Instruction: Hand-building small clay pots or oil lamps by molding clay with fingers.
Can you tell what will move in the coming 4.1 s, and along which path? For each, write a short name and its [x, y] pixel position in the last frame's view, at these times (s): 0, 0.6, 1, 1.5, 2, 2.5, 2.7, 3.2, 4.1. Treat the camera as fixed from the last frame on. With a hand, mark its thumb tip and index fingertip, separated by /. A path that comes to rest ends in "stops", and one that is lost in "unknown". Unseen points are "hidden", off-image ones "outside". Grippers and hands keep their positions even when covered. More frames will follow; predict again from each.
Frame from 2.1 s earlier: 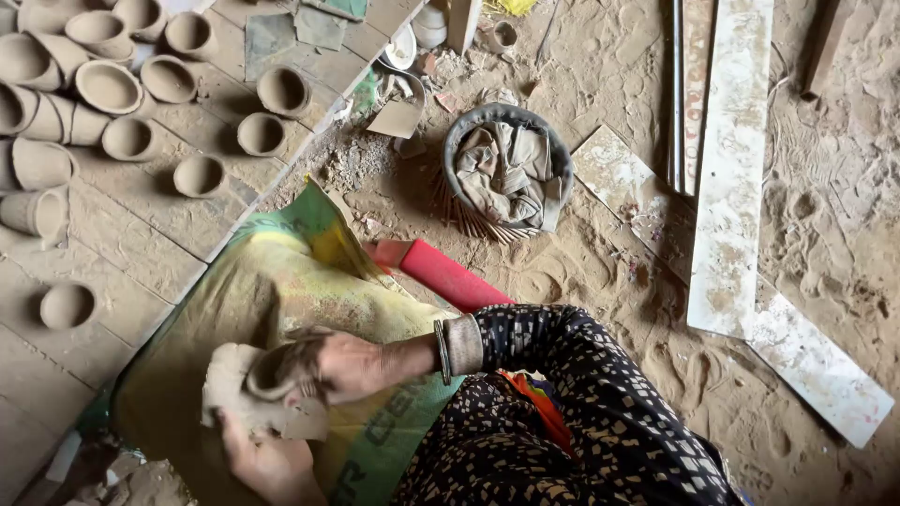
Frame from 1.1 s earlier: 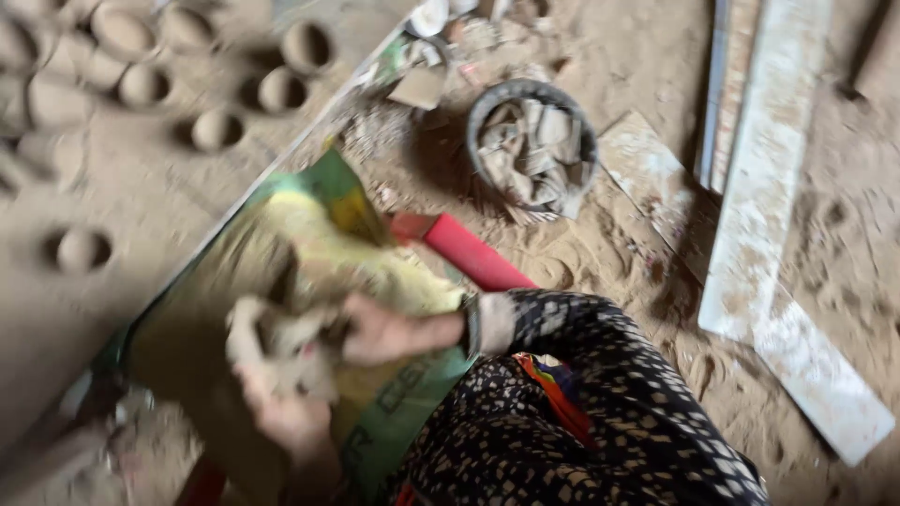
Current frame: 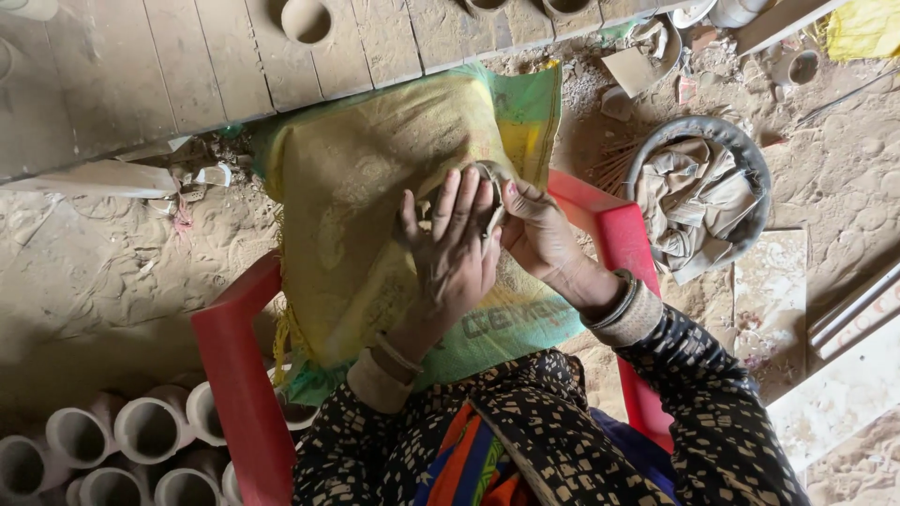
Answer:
torn grey-green sandpaper piece: [436, 214] [440, 195] [432, 210] [435, 217] [444, 194] [425, 189] [435, 199] [448, 185] [450, 180]
left hand: [499, 230]/[485, 183] [480, 209]/[473, 173] [424, 219]/[436, 206] [452, 245]/[439, 196] [479, 219]/[461, 172] [422, 212]/[436, 195] [430, 214]/[443, 212] [465, 211]/[449, 162] [468, 213]/[464, 172]
right hand: [510, 184]/[489, 178] [511, 185]/[497, 186] [493, 217]/[480, 184] [504, 212]/[486, 184] [499, 205]/[494, 193] [494, 208]/[489, 195] [487, 221]/[485, 190] [479, 225]/[476, 215] [483, 216]/[477, 206]

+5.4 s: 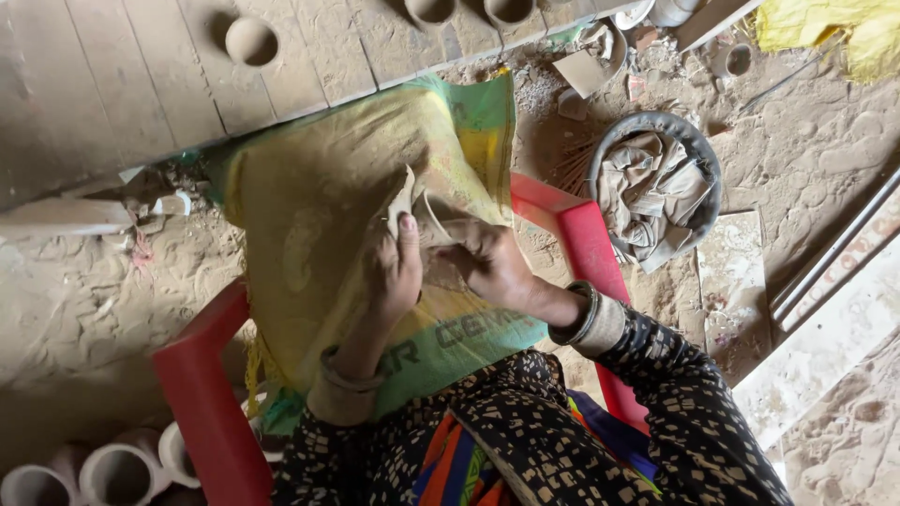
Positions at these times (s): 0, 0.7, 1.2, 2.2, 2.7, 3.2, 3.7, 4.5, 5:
small ribbed clay cup: [437, 225] [441, 214] [452, 207] [431, 220] [440, 231] [450, 228] [441, 211] [451, 203] [457, 199]
torn grey-green sandpaper piece: [401, 204] [397, 209] [414, 227] [387, 203] [403, 209] [388, 246] [396, 227] [406, 209] [386, 246]
left hand: [419, 210]/[421, 205] [379, 224]/[403, 209] [416, 249]/[419, 229] [390, 228]/[404, 233] [424, 236]/[412, 203] [442, 245]/[427, 212] [402, 242]/[402, 223] [442, 234]/[434, 201] [452, 233]/[440, 209]
right hand: [444, 247]/[430, 239] [461, 246]/[452, 229] [463, 235]/[455, 220] [458, 240]/[443, 222] [458, 245]/[442, 228] [462, 238]/[446, 220] [464, 232]/[451, 213] [468, 222]/[465, 218] [474, 215]/[464, 200]

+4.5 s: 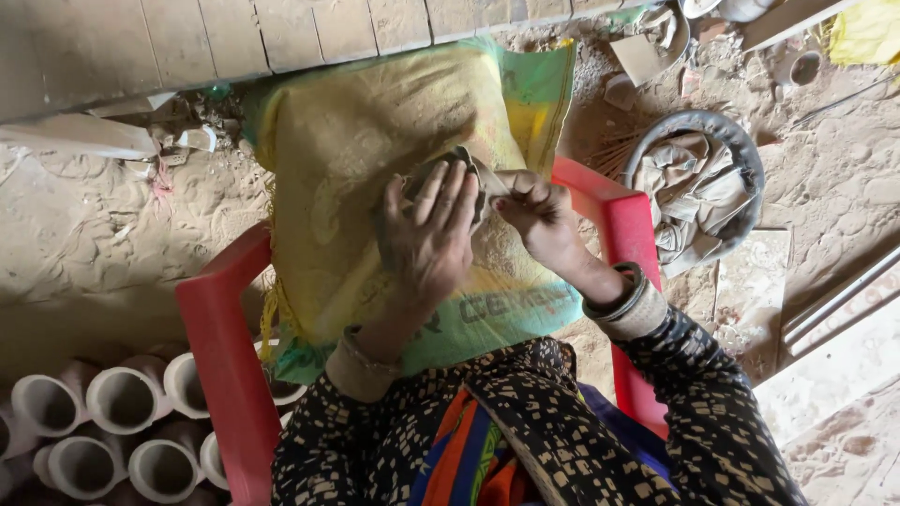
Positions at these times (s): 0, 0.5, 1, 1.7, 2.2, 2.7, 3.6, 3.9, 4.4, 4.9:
small ribbed clay cup: [487, 183] [493, 179] [465, 206] [467, 194] [485, 186] [459, 199] [488, 213] [486, 214] [475, 207] [455, 219]
torn grey-green sandpaper piece: [442, 183] [417, 218] [432, 193] [438, 188] [443, 184] [409, 182] [442, 200] [444, 190] [442, 192] [413, 207]
left hand: [474, 213]/[473, 178] [486, 214]/[478, 186] [421, 188]/[444, 167] [454, 219]/[448, 186] [488, 201]/[471, 153] [372, 196]/[371, 166] [496, 225]/[480, 181] [478, 205]/[481, 183] [470, 199]/[474, 194] [383, 192]/[398, 194]
right hand: [501, 205]/[499, 200] [509, 198]/[502, 181] [482, 235]/[471, 210] [513, 212]/[494, 181] [503, 202]/[493, 188] [498, 218]/[495, 203] [504, 217]/[491, 199] [491, 231]/[485, 215] [492, 223]/[483, 215] [505, 234]/[494, 219]

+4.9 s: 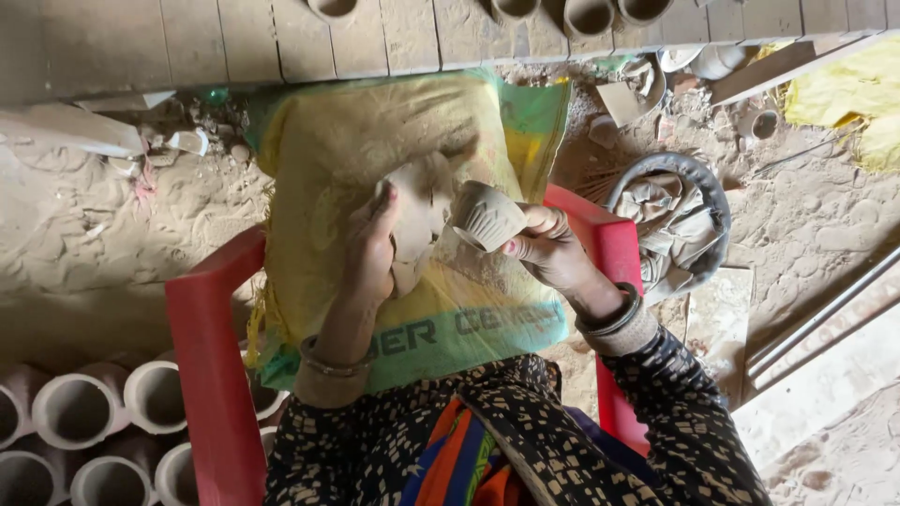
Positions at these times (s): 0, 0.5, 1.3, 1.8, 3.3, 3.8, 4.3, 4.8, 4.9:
small ribbed clay cup: [487, 215] [486, 198] [107, 62] outside outside stops
torn grey-green sandpaper piece: [418, 214] [408, 228] [176, 147] [69, 118] [459, 47] [449, 67] [444, 90] [497, 120] [479, 79]
small ribbed clay cup: [516, 6] [516, 6] [516, 6] [516, 6] [504, 2] [507, 31] [506, 52] [556, 112] [574, 117]
left hand: [389, 197]/[403, 200] [383, 204]/[387, 168] [106, 90]/[129, 98] outside/[13, 103] [456, 11]/[468, 34] [446, 55]/[468, 47] [444, 72]/[470, 60] [472, 103]/[486, 80] [423, 65]/[430, 37]
right hand: [508, 244]/[499, 229] [504, 235]/[485, 222] [503, 219]/[505, 195] [520, 199]/[522, 180] [490, 161]/[486, 156] [507, 137]/[513, 117] [507, 137]/[514, 121] [605, 91]/[550, 83] [616, 95]/[544, 90]

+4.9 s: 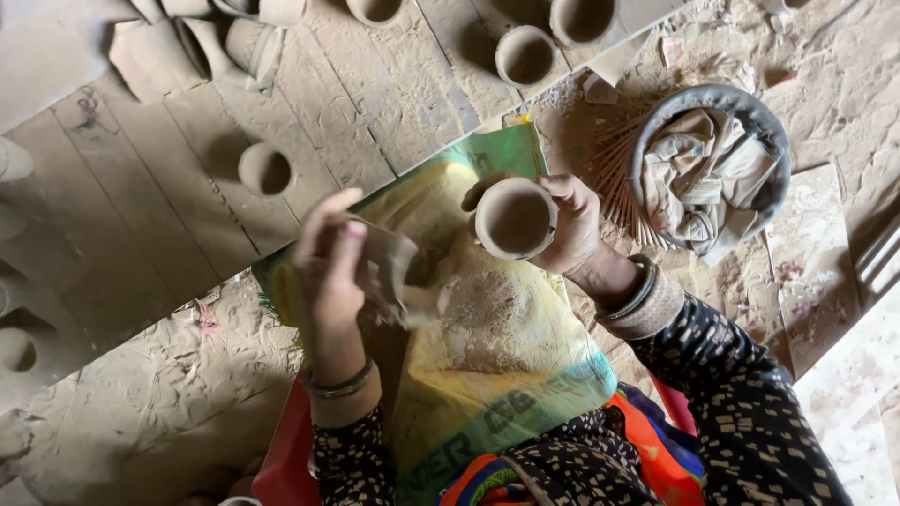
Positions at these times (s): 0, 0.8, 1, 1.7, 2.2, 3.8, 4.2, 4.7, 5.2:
torn grey-green sandpaper piece: [390, 271] [344, 242] [371, 252] [355, 114] [330, 106] stops
small ribbed clay cup: [515, 218] [516, 199] [516, 181] [530, 165] [587, 133] [477, 167] [456, 242] [409, 291] [433, 274]
pinkish-brown sandpaper piece: hidden hidden hidden hidden hidden hidden [320, 281] [388, 289] [358, 316]
left hand: [353, 230]/[349, 199] [327, 252]/[320, 227] [344, 261]/[350, 214] [355, 144]/[350, 118] [547, 16]/outside unknown
right hand: [550, 174]/[480, 186] [544, 172]/[498, 172] [528, 160]/[520, 150] [536, 146]/[516, 140] [596, 135]/[582, 115] [490, 169]/[469, 147] [469, 232]/[443, 200] [426, 313]/[409, 278] [470, 296]/[459, 274]

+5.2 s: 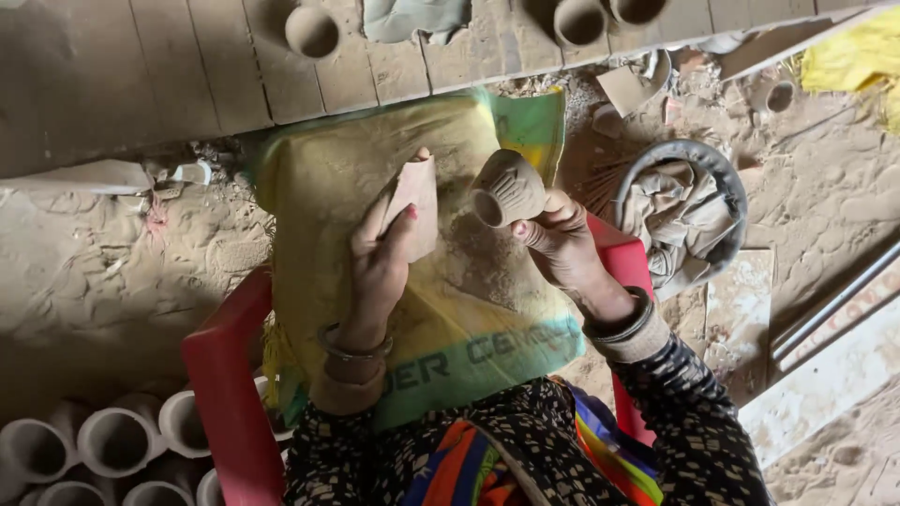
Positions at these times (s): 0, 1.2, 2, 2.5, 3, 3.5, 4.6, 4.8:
small ribbed clay cup: [506, 188] [493, 209] [481, 211] [525, 223] [523, 209] [526, 211] [524, 216] [527, 202]
pinkish-brown sandpaper piece: [413, 208] [431, 226] [434, 206] [419, 226] [467, 217] [477, 203] [469, 220] [480, 210]
left hand: [412, 211]/[414, 165] [462, 232]/[464, 195] [450, 213]/[448, 175] [429, 241]/[432, 203] [508, 252]/[519, 223] [518, 245]/[526, 211] [513, 262]/[525, 234] [522, 258]/[531, 232]
right hand: [520, 227]/[518, 203] [493, 242]/[494, 223] [486, 241]/[484, 227] [566, 181]/[540, 205] [552, 186]/[542, 185] [553, 170]/[521, 198] [553, 163]/[528, 202] [552, 163]/[528, 206]

